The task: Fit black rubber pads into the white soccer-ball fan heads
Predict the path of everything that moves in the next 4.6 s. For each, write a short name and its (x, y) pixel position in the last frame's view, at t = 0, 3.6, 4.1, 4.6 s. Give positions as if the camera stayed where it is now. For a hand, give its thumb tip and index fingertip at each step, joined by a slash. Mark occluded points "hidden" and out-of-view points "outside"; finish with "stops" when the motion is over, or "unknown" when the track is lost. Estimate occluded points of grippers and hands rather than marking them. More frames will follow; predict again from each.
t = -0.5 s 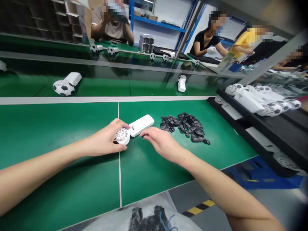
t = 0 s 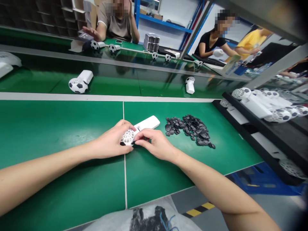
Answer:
black rubber pad: hidden hidden (189, 129) (174, 136)
right hand: (138, 141)/(135, 142) (196, 127)/(192, 124) (191, 127)/(188, 126) (175, 138)/(174, 138)

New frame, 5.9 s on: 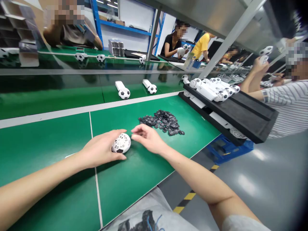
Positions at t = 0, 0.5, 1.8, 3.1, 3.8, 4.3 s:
white soccer-ball fan: (113, 146) (108, 139) (112, 136) (116, 135) stops
black rubber pad: (120, 151) (114, 146) (108, 145) hidden hidden hidden
black rubber pad: hidden hidden (140, 126) (125, 144) (118, 153) (118, 151)
left hand: (125, 154)/(126, 132) (108, 141)/(127, 130) (120, 153)/(127, 134) (123, 147)/(125, 147) (121, 157)/(125, 141) (119, 152)/(124, 139)
right hand: (132, 138)/(133, 134) (143, 132)/(139, 135) (139, 125)/(139, 127) (127, 145)/(125, 143) (121, 151)/(119, 153) (118, 151)/(126, 142)

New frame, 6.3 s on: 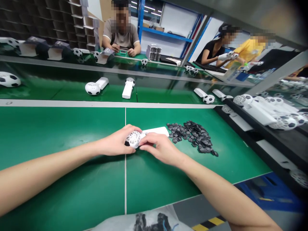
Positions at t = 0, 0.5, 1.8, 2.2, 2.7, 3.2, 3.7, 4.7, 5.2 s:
white soccer-ball fan: (146, 137) (146, 134) (93, 83) stops
white soccer-ball fan: (97, 86) (97, 86) (120, 85) (129, 101) (157, 133) (163, 142) (163, 141) (166, 139) (147, 133)
black rubber pad: hidden hidden hidden (188, 133) (181, 137) (165, 145) (157, 148) (155, 147) (142, 141)
left hand: (135, 149)/(142, 133) (139, 147)/(143, 134) (121, 97)/(121, 87) (131, 116)/(128, 109) (155, 143)/(149, 127) (159, 153)/(159, 128) (161, 152)/(161, 134) (160, 153)/(160, 136) (139, 138)/(153, 129)
right hand: (142, 147)/(140, 148) (140, 144)/(142, 145) (186, 137)/(184, 135) (193, 134)/(187, 133) (183, 138)/(179, 137) (169, 146)/(165, 146) (159, 147)/(158, 139) (157, 150)/(159, 134) (178, 131)/(177, 132)

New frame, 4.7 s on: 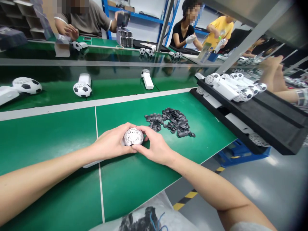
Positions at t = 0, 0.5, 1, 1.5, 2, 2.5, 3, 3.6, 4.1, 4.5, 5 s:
white soccer-ball fan: (124, 141) (111, 134) (115, 131) (116, 132) (116, 134) (114, 133) (117, 135) (123, 132) (121, 133) (121, 131) (122, 134)
black rubber pad: (131, 145) (118, 141) (117, 139) (117, 139) (120, 140) (119, 141) (114, 144) hidden hidden hidden hidden
black rubber pad: hidden hidden hidden (155, 136) (143, 142) (129, 145) (125, 148) (116, 145) (115, 147) hidden hidden
black rubber pad: hidden hidden hidden hidden hidden hidden hidden (153, 133) (131, 148) (126, 148) (121, 149)
left hand: (138, 149)/(137, 131) (114, 139)/(130, 125) (113, 134)/(130, 125) (114, 135)/(130, 126) (115, 137)/(131, 127) (134, 149)/(133, 130) (130, 154)/(132, 130) (121, 152)/(132, 133) (124, 154)/(133, 135) (127, 150)/(132, 139) (129, 153)/(125, 135)
right hand: (134, 147)/(134, 130) (156, 121)/(155, 123) (150, 130)/(150, 131) (156, 138)/(155, 137) (146, 142)/(141, 144) (131, 144)/(133, 144) (152, 123)/(152, 121) (153, 134)/(154, 135) (133, 148)/(130, 148) (126, 150)/(133, 144) (159, 133)/(159, 130)

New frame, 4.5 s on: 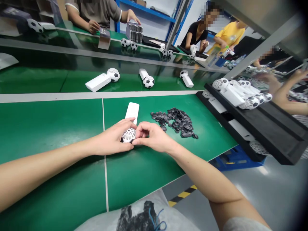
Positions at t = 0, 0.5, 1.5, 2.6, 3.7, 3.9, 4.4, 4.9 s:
white soccer-ball fan: (130, 124) (130, 127) (122, 134) (120, 132) (108, 76) (118, 78) stops
white soccer-ball fan: hidden hidden outside outside outside (54, 51) (96, 92) (136, 132)
black rubber pad: (132, 142) (126, 142) (101, 136) hidden hidden hidden hidden hidden
black rubber pad: hidden (163, 129) (143, 133) (112, 139) hidden hidden hidden hidden
left hand: (133, 144)/(138, 134) (134, 147)/(131, 129) (103, 143)/(123, 130) (112, 142)/(122, 130) (110, 79)/(104, 72) (86, 74)/(80, 65) (103, 116)/(110, 99) (139, 139)/(137, 126)
right hand: (132, 143)/(139, 139) (163, 131)/(164, 128) (143, 136)/(137, 134) (112, 140)/(117, 130) (160, 132)/(160, 124) (164, 129)/(162, 124) (166, 127)/(163, 123) (163, 131)/(157, 126)

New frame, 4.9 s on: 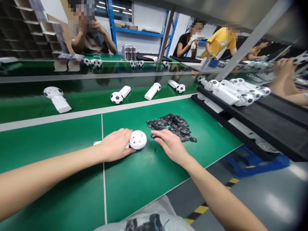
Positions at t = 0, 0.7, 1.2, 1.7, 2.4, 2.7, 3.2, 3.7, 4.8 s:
white soccer-ball fan: (128, 142) (123, 144) (123, 146) (117, 137) (116, 137) (114, 137) stops
black rubber pad: (154, 136) (134, 148) (134, 149) (122, 145) stops
black rubber pad: hidden hidden hidden (152, 135) (135, 145) (132, 146) stops
left hand: (136, 149)/(134, 136) (138, 154)/(141, 133) (137, 152)/(140, 133) (118, 140)/(136, 132) (131, 155)/(136, 130) (135, 154)/(135, 132) (134, 151)/(135, 132) (132, 150)/(136, 135) (132, 155)/(135, 133)
right hand: (157, 138)/(151, 134) (136, 149)/(139, 145) (141, 142)/(141, 133) (151, 137)/(151, 135) (138, 144)/(135, 147) (133, 144)/(134, 146) (132, 146)/(135, 146) (129, 149)/(137, 139) (133, 147)/(132, 147)

